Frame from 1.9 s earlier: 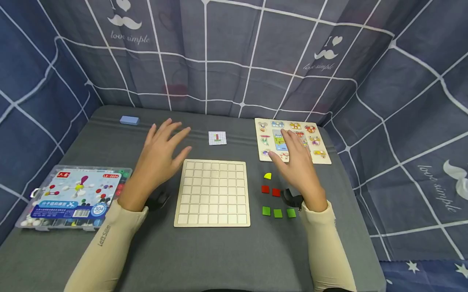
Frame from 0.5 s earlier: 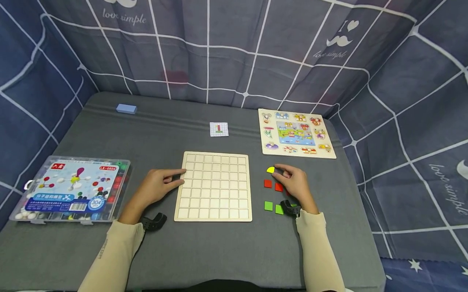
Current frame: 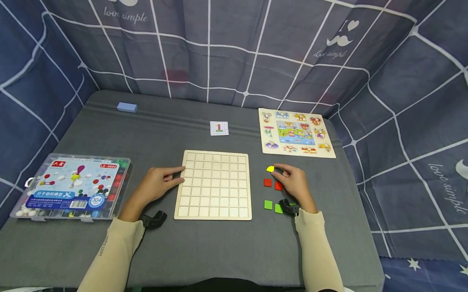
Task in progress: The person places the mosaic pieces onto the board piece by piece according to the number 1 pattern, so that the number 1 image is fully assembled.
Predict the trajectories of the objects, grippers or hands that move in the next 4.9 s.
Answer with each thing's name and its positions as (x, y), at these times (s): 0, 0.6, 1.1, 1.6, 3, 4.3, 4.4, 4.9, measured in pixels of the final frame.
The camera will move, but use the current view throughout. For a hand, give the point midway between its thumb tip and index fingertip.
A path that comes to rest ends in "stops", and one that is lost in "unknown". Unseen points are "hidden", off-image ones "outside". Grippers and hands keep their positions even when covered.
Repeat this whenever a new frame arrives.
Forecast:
yellow quarter-circle mosaic piece: (271, 169) (271, 169) (269, 169) (255, 164) (211, 159) (208, 164) stops
right hand: (271, 171) (272, 171) (270, 170) (256, 165) (210, 159) (207, 164) stops

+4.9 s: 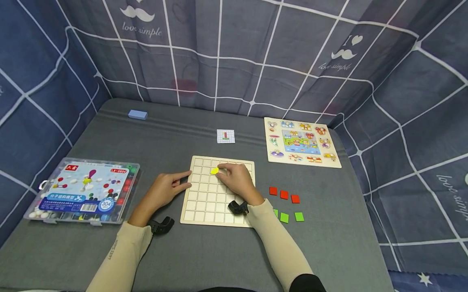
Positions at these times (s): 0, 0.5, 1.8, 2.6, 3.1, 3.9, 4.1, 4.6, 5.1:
red square mosaic piece: (273, 191) (273, 191) (273, 191) (274, 191) (273, 191) (274, 192) (275, 191) (275, 188) (268, 182)
right hand: (214, 171) (215, 170) (274, 184) (275, 194) (275, 194) (275, 194) (276, 194) (276, 192) (269, 185)

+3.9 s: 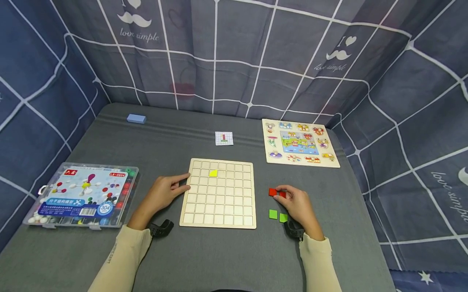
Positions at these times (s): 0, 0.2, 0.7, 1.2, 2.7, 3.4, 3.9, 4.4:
red square mosaic piece: (273, 192) (273, 192) (273, 188) (266, 183) (232, 171) (223, 172) stops
right hand: (274, 195) (275, 194) (275, 193) (268, 186) (233, 172) (222, 174) stops

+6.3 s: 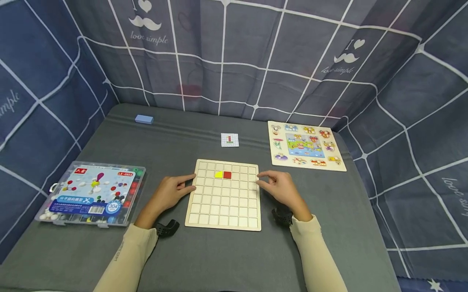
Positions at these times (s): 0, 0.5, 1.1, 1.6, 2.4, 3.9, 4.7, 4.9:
red square mosaic piece: (299, 202) (299, 202) (299, 202) (300, 202) (300, 202) (292, 193) (268, 182) (262, 181)
right hand: (255, 181) (287, 181) (298, 198) (299, 206) (300, 206) (293, 198) (269, 185) (262, 184)

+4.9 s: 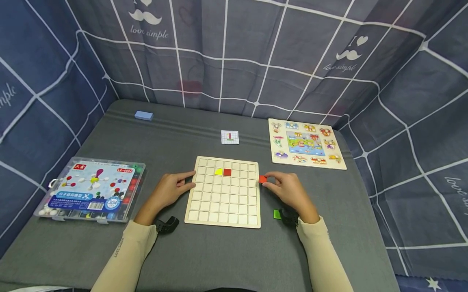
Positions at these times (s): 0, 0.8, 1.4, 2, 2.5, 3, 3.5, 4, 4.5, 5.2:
red square mosaic piece: (263, 179) (237, 178) (225, 180) stops
right hand: (262, 182) (235, 181) (224, 182) (226, 182) (226, 182) (233, 179) (259, 181) (284, 189) (290, 199) (291, 200)

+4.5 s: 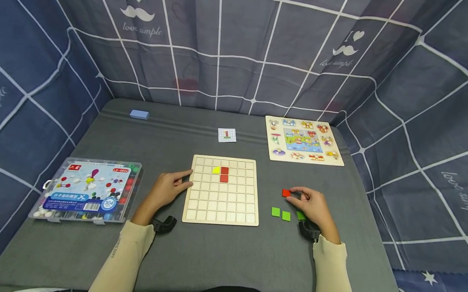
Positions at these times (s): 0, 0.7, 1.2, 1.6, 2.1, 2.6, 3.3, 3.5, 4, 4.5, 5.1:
red square mosaic piece: (286, 193) (286, 193) (286, 192) (286, 193) (283, 191) (273, 185) (247, 182) (239, 184) (226, 187) stops
right hand: (287, 197) (289, 197) (288, 197) (288, 198) (286, 196) (274, 189) (248, 186) (240, 187) (227, 191) stops

